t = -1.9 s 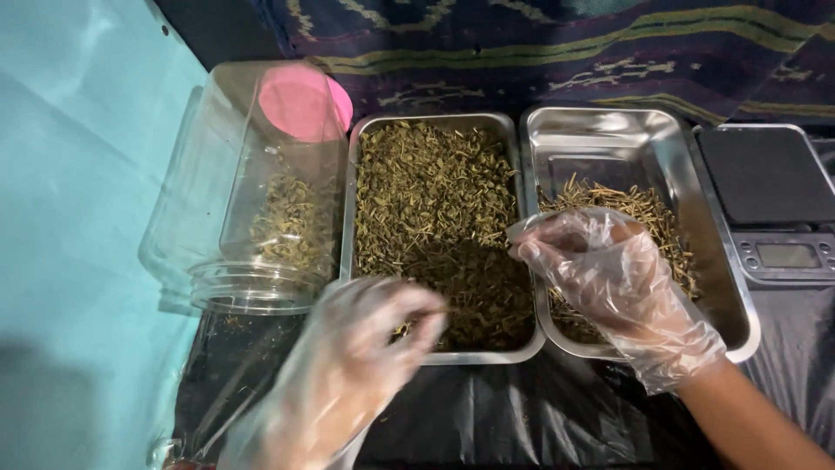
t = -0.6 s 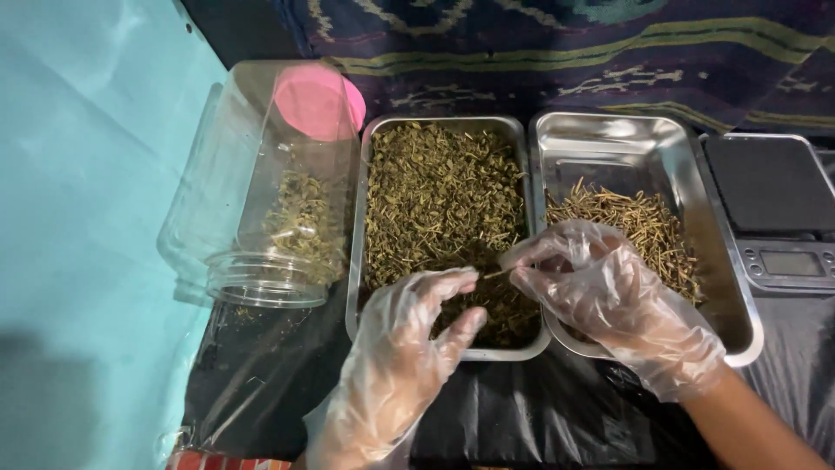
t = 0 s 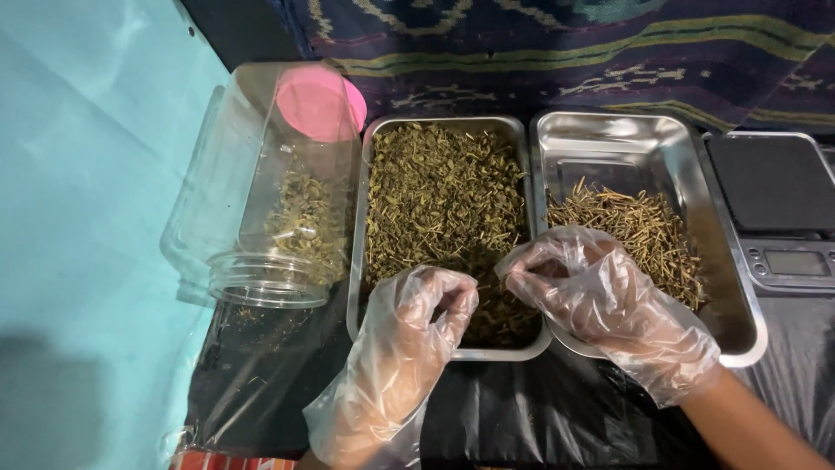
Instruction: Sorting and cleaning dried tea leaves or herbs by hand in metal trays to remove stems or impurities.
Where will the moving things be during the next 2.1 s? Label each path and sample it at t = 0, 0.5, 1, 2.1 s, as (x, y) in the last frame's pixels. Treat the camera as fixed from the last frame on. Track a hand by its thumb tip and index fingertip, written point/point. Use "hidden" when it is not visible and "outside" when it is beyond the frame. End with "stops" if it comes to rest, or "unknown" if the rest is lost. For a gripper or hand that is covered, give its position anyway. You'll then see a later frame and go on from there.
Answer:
thin dried stem: (497, 275) (520, 260) hidden hidden
left hand: (462, 295)/(470, 291) (447, 286)/(450, 277) (419, 267)/(420, 262) (459, 305)/(459, 298)
right hand: (513, 271)/(508, 271) (590, 271)/(542, 256) (527, 275)/(498, 266) (477, 314)/(474, 302)

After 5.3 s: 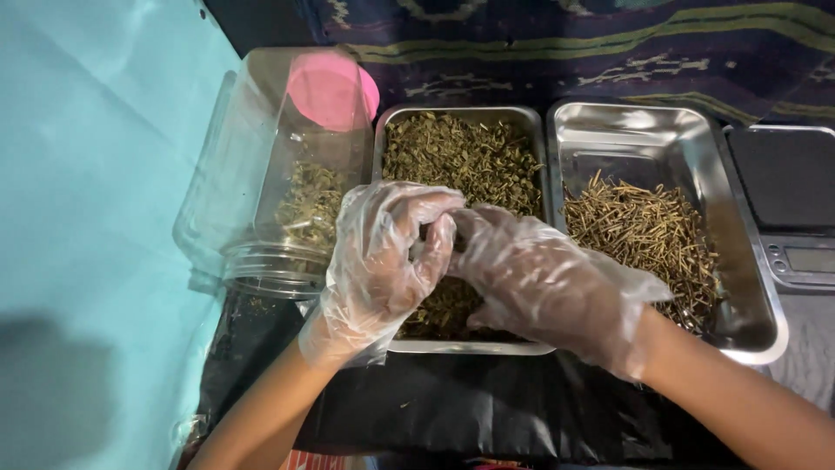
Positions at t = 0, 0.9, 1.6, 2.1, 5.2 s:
left hand: (439, 219)/(455, 200) (445, 216)/(463, 199) (427, 220)/(457, 207) (432, 217)/(453, 205) (443, 248)/(446, 224)
right hand: (513, 252)/(461, 217) (549, 166)/(484, 177) (678, 157)/(565, 172) (596, 164)/(520, 187) (650, 213)/(625, 192)

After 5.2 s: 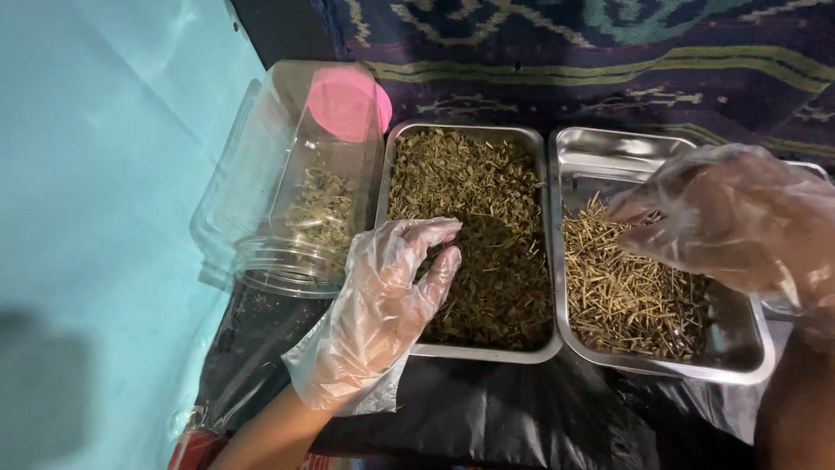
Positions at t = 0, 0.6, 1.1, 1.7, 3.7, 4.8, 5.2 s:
small dried leafy sprig: hidden hidden (503, 237) (476, 253) (460, 241) (446, 238) (462, 245)
left hand: (452, 254)/(457, 231) (455, 251)/(462, 234) (453, 252)/(462, 235) (470, 261)/(463, 227) (416, 279)/(407, 229) (444, 256)/(451, 242) (413, 248)/(445, 237)
right hand: (649, 231)/(626, 210) (549, 226)/(528, 228) (675, 169)/(556, 162) (554, 173)/(501, 197) (541, 200)/(468, 221) (530, 220)/(515, 198) (507, 214)/(493, 215)

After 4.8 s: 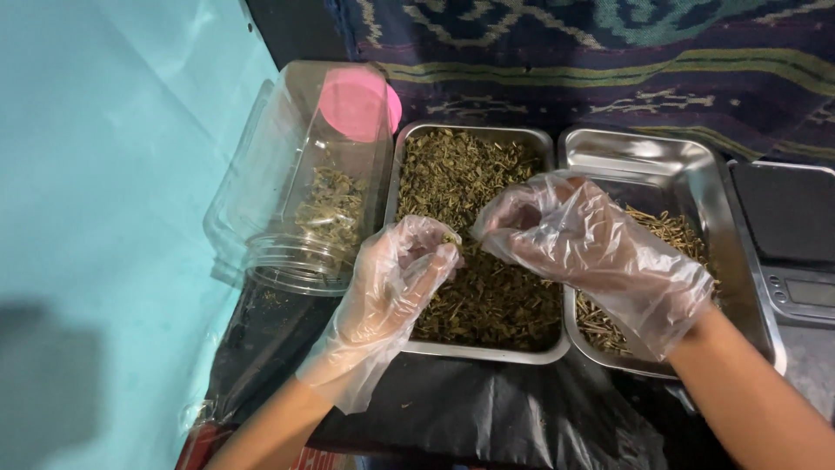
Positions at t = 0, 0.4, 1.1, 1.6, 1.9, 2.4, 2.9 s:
small dried leafy sprig: (451, 240) (467, 248) hidden hidden hidden hidden hidden
left hand: (449, 259)/(456, 244) (419, 250)/(451, 239) (453, 323)/(443, 297) (287, 289)/(302, 285) (293, 315)/(308, 285) (398, 297)/(406, 277) (492, 268)/(490, 232)
right hand: (535, 223)/(520, 201) (513, 217)/(498, 217) (526, 232)/(511, 223) (574, 186)/(530, 204) (614, 218)/(531, 195) (519, 225)/(516, 229) (520, 237)/(533, 243)

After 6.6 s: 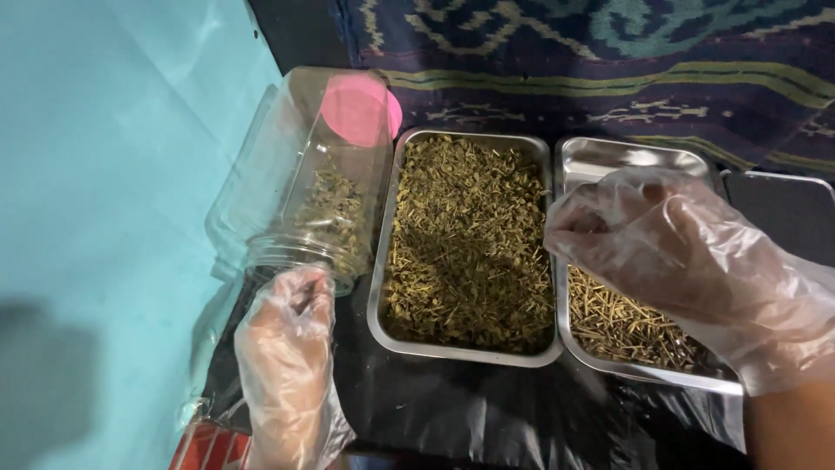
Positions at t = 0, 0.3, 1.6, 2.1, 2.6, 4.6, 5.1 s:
left hand: (321, 286)/(320, 273) (331, 285)/(338, 308) (481, 199)/(490, 189) (486, 216)/(497, 204) (479, 205)/(490, 196) (472, 211)/(483, 204) (472, 211)/(488, 206)
right hand: (567, 242)/(586, 265) (633, 208)/(574, 192) (524, 228)/(502, 227) (518, 266)/(507, 249) (542, 282)/(533, 249) (559, 306)/(529, 273) (536, 280)/(535, 282)

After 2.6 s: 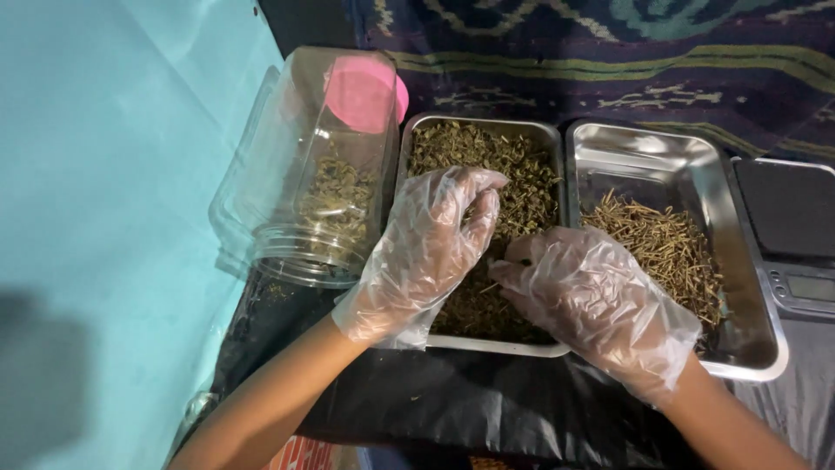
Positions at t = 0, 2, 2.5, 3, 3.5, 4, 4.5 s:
left hand: (490, 196)/(503, 187) (483, 202)/(495, 195) (482, 202)/(500, 197) (484, 206)/(501, 201) (487, 205)/(502, 198) (487, 205)/(497, 190) (490, 214)/(500, 197)
right hand: (549, 275)/(540, 241) (569, 299)/(537, 265) (543, 272)/(543, 275) (564, 303)/(529, 275) (615, 248)/(671, 160) (552, 271)/(521, 249) (560, 268)/(529, 255)

